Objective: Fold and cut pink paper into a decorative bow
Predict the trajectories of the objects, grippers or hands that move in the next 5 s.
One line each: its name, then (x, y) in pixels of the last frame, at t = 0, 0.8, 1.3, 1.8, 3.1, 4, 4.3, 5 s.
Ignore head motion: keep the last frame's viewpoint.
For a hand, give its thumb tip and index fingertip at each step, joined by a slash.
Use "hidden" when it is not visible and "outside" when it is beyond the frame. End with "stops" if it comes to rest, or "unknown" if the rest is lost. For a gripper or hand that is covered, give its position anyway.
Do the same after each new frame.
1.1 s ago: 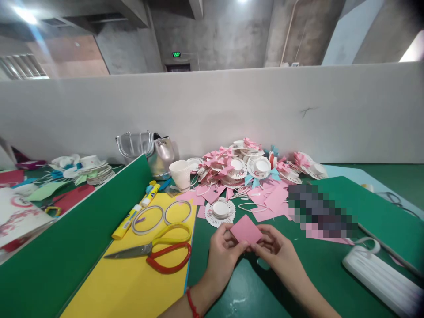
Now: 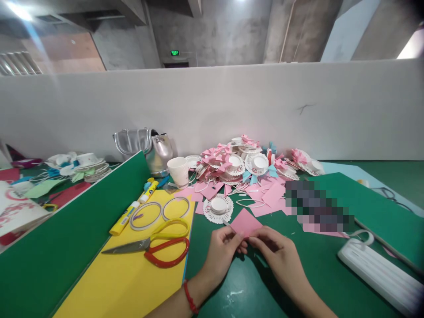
left hand: (248, 232)/(248, 244) (249, 236)/(251, 249) (252, 238)/(251, 249) (249, 237)/(250, 243) (250, 244)/(251, 243) (240, 239)/(241, 240) (248, 246)/(250, 243) (251, 242)/(252, 242)
right hand: (249, 238)/(248, 244) (248, 239)/(250, 244) (249, 237)/(251, 243) (251, 234)/(268, 235) (249, 239)/(262, 228) (256, 232)/(272, 222) (249, 239)/(259, 225) (249, 239)/(260, 226)

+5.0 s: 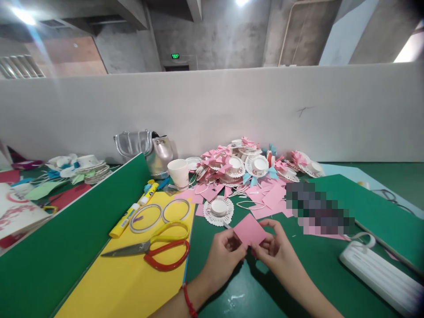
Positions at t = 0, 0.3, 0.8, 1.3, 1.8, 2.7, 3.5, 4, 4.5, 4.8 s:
folded pink paper square: (250, 231) (247, 229) (255, 240) (258, 241) (257, 254) (248, 258) (247, 235) (248, 228) stops
left hand: (253, 245)/(253, 244) (245, 245)/(247, 242) (252, 249)/(256, 251) (248, 244)/(245, 250) (248, 241)/(246, 252) (248, 240)/(248, 247) (245, 244)/(253, 243) (250, 247)/(250, 246) (248, 246)/(247, 247) (249, 245)/(240, 246)
right hand: (250, 242)/(261, 228) (254, 239)/(267, 226) (248, 247)/(258, 227) (248, 244)/(262, 225) (249, 245)/(256, 233) (250, 245)/(245, 244) (262, 246)/(253, 245) (260, 244)/(252, 248) (251, 244)/(252, 249) (249, 245)/(252, 249)

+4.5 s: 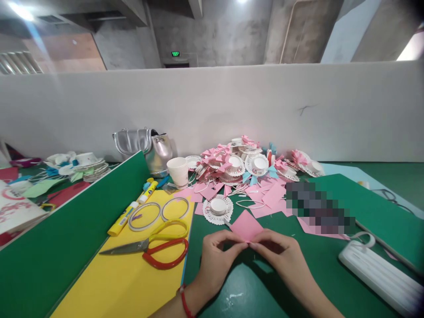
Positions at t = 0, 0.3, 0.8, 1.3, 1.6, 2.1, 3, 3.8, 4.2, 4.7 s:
folded pink paper square: (246, 226) (248, 227) (247, 229) (247, 234) (258, 229) (245, 234) (251, 233) (248, 235) (250, 243) (251, 244)
left hand: (247, 244)/(246, 246) (248, 244)/(239, 245) (248, 242)/(230, 238) (249, 249)/(228, 237) (245, 242)/(225, 235) (246, 244)/(226, 237) (245, 243)/(234, 244) (243, 242)/(239, 242) (246, 242)/(243, 241) (252, 248)/(247, 230)
right hand: (250, 243)/(251, 248) (248, 244)/(250, 248) (251, 241)/(270, 243) (245, 247)/(261, 234) (252, 239)/(269, 229) (248, 246)/(265, 232) (252, 239)/(260, 230) (256, 241)/(251, 227) (257, 243)/(251, 243) (255, 239)/(255, 241)

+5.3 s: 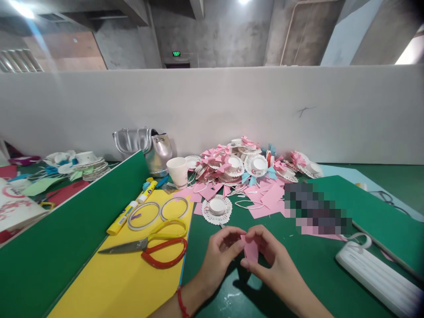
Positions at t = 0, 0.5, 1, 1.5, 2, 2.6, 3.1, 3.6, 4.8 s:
folded pink paper square: (250, 250) (249, 254) (250, 255) (251, 240) (247, 230) (245, 228) (246, 231) (247, 235) (252, 243)
left hand: (248, 242)/(249, 237) (246, 244)/(250, 244) (252, 251)/(252, 258) (250, 251)/(251, 257) (249, 247)/(250, 240) (245, 244)/(242, 246) (246, 243)/(228, 230) (250, 249)/(232, 234) (248, 241)/(246, 252)
right hand: (242, 260)/(247, 243) (248, 242)/(245, 240) (249, 242)/(249, 253) (257, 231)/(257, 237) (260, 247)/(248, 247) (248, 244)/(248, 247) (248, 242)/(265, 240) (248, 244)/(259, 234) (248, 241)/(256, 252)

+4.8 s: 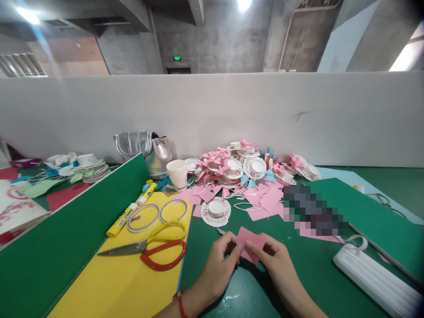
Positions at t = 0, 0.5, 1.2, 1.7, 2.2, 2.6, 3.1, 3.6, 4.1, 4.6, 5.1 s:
folded pink paper square: (250, 245) (248, 247) (248, 252) (243, 250) (246, 246) (247, 246) (250, 249) (243, 244) (243, 255) (245, 258) (244, 245)
left hand: (246, 243)/(244, 254) (247, 247)/(246, 256) (244, 250)/(239, 263) (241, 244)/(233, 257) (244, 241)/(234, 257) (243, 239)/(235, 259) (247, 243)/(239, 260) (239, 238)/(236, 249) (240, 238)/(237, 249) (242, 241)/(243, 259) (238, 241)/(243, 243)
right hand: (246, 242)/(254, 254) (244, 245)/(252, 254) (248, 240)/(255, 261) (248, 238)/(247, 256) (250, 239)/(253, 256) (251, 236)/(252, 256) (245, 245)/(252, 259) (244, 244)/(252, 260) (243, 245)/(250, 260) (246, 243)/(244, 242) (251, 242)/(248, 247)

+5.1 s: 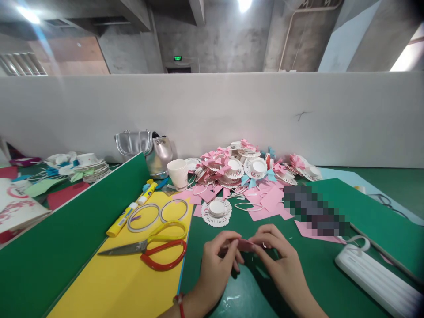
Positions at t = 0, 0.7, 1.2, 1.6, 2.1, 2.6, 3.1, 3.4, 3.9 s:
folded pink paper square: (246, 246) (242, 229) (245, 230) (245, 232) (245, 236) (249, 239) (244, 236) stops
left hand: (240, 242)/(244, 243) (245, 246)/(245, 250) (243, 245)/(242, 250) (246, 247)/(227, 250) (248, 246)/(227, 238) (248, 249)/(227, 240) (244, 246)/(241, 246) (245, 251)/(239, 247) (238, 239)/(232, 242)
right hand: (252, 243)/(250, 247) (247, 247)/(246, 250) (245, 247)/(247, 252) (245, 247)/(252, 252) (246, 247)/(260, 239) (249, 245)/(256, 235) (249, 244)/(258, 235) (257, 237)/(260, 235) (255, 238)/(253, 237)

